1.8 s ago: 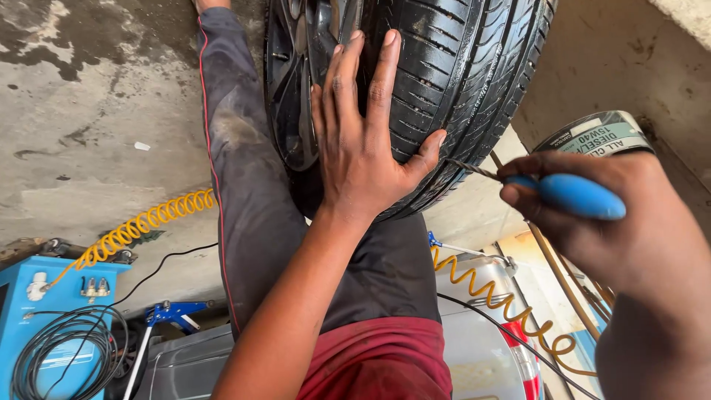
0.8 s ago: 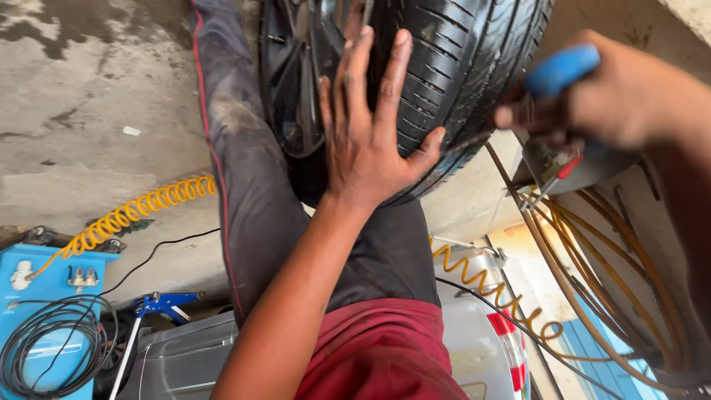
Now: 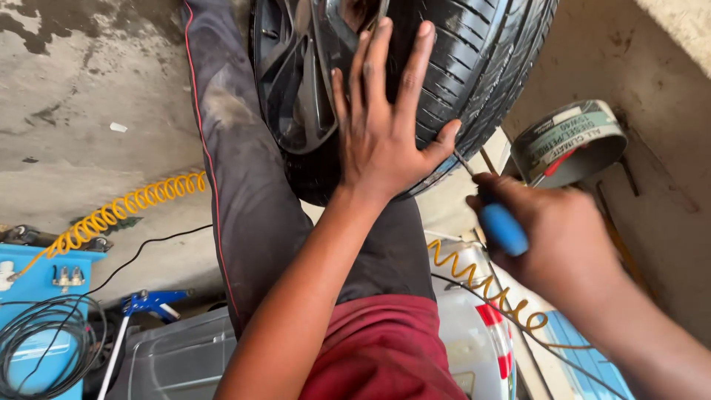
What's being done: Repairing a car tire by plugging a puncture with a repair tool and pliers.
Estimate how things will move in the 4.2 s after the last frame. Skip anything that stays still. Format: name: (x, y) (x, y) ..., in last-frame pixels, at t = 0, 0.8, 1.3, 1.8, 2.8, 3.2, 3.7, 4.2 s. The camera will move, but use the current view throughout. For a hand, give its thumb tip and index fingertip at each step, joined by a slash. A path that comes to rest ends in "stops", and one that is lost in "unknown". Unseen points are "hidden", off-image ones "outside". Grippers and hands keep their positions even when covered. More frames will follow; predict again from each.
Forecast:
blue T-handle tire reamer: (492, 208) (533, 82) (531, 205) (555, 116) (531, 189) (539, 143) (552, 94) (522, 173)
left hand: (462, 116)/(421, 39) (458, 125)/(422, 48) (462, 121)/(419, 37) (458, 117)/(417, 32) (466, 104)/(421, 15) (463, 109)/(423, 24) (456, 114)/(414, 27) (461, 105)/(420, 21)
right hand: (483, 224)/(480, 186) (496, 111)/(516, 111) (498, 204)/(503, 186) (519, 126)/(508, 132) (505, 191)/(508, 169) (506, 160)/(510, 147) (509, 114)/(524, 127) (496, 182)/(495, 162)

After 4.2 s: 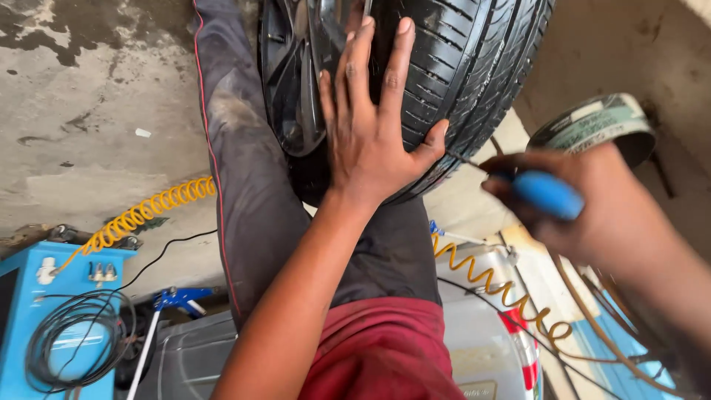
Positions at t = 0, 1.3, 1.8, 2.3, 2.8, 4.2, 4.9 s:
blue T-handle tire reamer: (520, 183) (411, 235) (432, 111) (548, 221) (492, 241) (444, 249) (487, 245)
left hand: (451, 117)/(402, 36) (443, 120)/(390, 18) (449, 136)/(395, 34) (442, 112)/(386, 19) (438, 114)/(381, 27) stops
right hand: (492, 193)/(494, 171) (402, 232)/(431, 196) (431, 148)/(462, 139) (504, 220)/(504, 198) (469, 231)/(478, 201) (428, 227)/(447, 202) (465, 227)/(481, 199)

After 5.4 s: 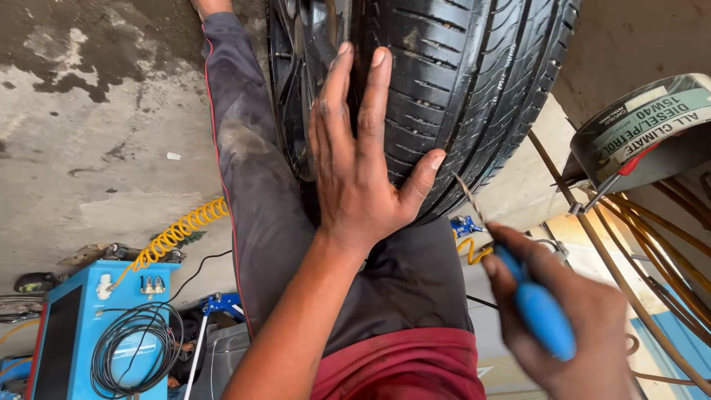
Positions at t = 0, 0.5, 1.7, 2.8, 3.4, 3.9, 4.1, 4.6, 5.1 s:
blue T-handle tire reamer: (517, 276) (523, 175) (587, 126) (518, 275) (469, 277) (510, 265) (580, 212) (519, 206) (538, 266)
left hand: (444, 149)/(373, 66) (432, 151)/(368, 62) (465, 149)/(424, 64) (479, 135)/(409, 37) (482, 134)/(406, 38) (477, 131)/(403, 33) (473, 133)/(405, 39) (465, 130)/(395, 34) (468, 125)/(394, 29)
right hand: (492, 265)/(501, 226) (486, 200)/(490, 183) (533, 145)/(548, 161) (496, 260)/(509, 227) (446, 263)/(464, 236) (488, 257)/(486, 229) (549, 206)/(526, 184) (540, 242)/(514, 237) (500, 255)/(513, 217)

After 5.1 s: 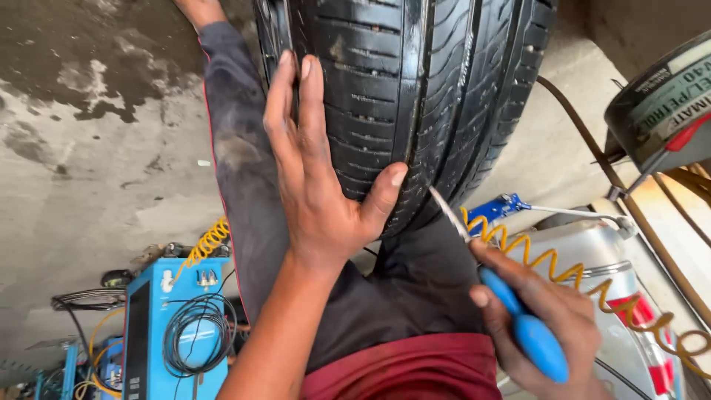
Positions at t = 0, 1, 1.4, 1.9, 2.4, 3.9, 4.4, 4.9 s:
blue T-handle tire reamer: (511, 302) (445, 290) (474, 301) (509, 212) (501, 300) (509, 270) (490, 296) (468, 293)
left hand: (404, 167)/(304, 79) (406, 165)/(303, 78) (408, 163)/(310, 68) (408, 166)/(303, 76) (411, 157)/(306, 67) (409, 156)/(296, 66) (412, 156)/(306, 62) (418, 152)/(308, 53)
right hand: (474, 286)/(484, 247) (424, 277)/(452, 248) (444, 285)/(460, 251) (498, 239)/(474, 221) (466, 289)/(482, 247) (509, 321)/(522, 306) (457, 284)/(466, 243) (450, 271)/(472, 233)

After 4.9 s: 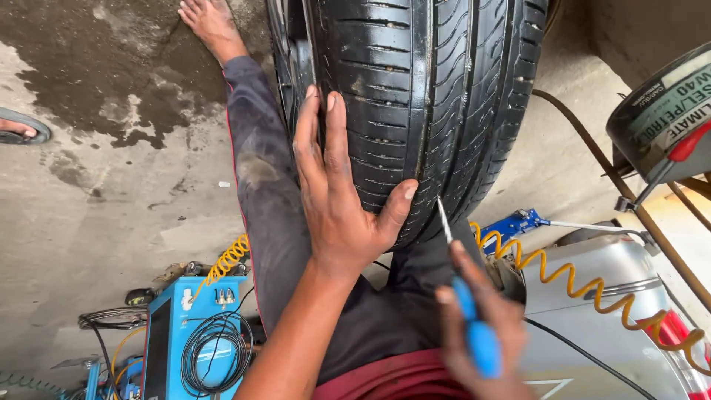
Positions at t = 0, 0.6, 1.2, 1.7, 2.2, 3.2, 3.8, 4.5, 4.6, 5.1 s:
blue T-handle tire reamer: (468, 306) (546, 184) (429, 291) (443, 304) (524, 290) (446, 309) (513, 292) (510, 295) (510, 293) (520, 215)
left hand: (416, 183)/(327, 109) (404, 186)/(321, 115) (389, 189)/(311, 115) (387, 182)/(305, 109) (394, 186)/(308, 113) (408, 186)/(317, 109) (407, 178)/(318, 101) (404, 176)/(319, 100) (402, 177)/(318, 102) (392, 179)/(312, 105)
right hand: (452, 286)/(470, 251) (529, 227)/(489, 201) (449, 290)/(445, 240) (422, 281)/(434, 255) (493, 286)/(485, 249) (430, 285)/(452, 253) (478, 280)/(490, 243) (474, 286)/(489, 256) (472, 285)/(485, 252) (479, 242)/(468, 202)

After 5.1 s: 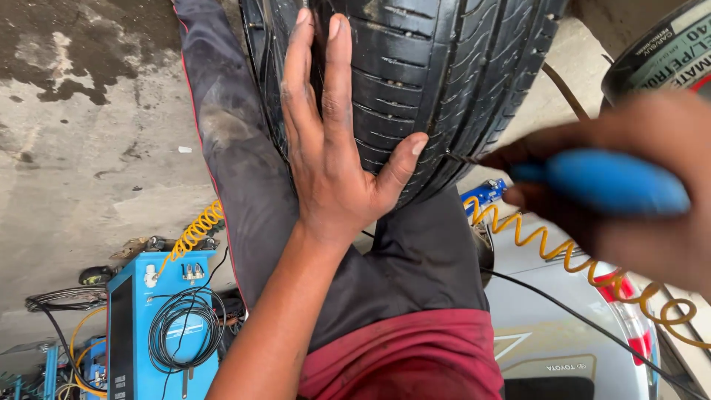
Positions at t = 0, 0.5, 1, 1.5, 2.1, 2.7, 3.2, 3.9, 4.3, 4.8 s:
blue T-handle tire reamer: (555, 176) (551, 102) (543, 246) (558, 109) (464, 284) (464, 269) (474, 286) (451, 96) (531, 251) (528, 273)
left hand: (424, 135)/(333, 42) (427, 136)/(334, 37) (424, 128)/(323, 29) (421, 145)/(325, 49) (416, 134)/(321, 37) (427, 123)/(323, 19) (415, 124)/(314, 25) (415, 137)/(333, 33) (416, 122)/(313, 6) (422, 126)/(322, 21)
right hand: (510, 206)/(495, 164) (628, 173)/(609, 142) (508, 233)/(513, 196) (507, 163)/(498, 152) (466, 277)/(458, 207) (450, 248)/(462, 210) (484, 271)/(462, 211) (454, 149)/(471, 123) (510, 267)/(473, 217) (498, 256)/(496, 205)

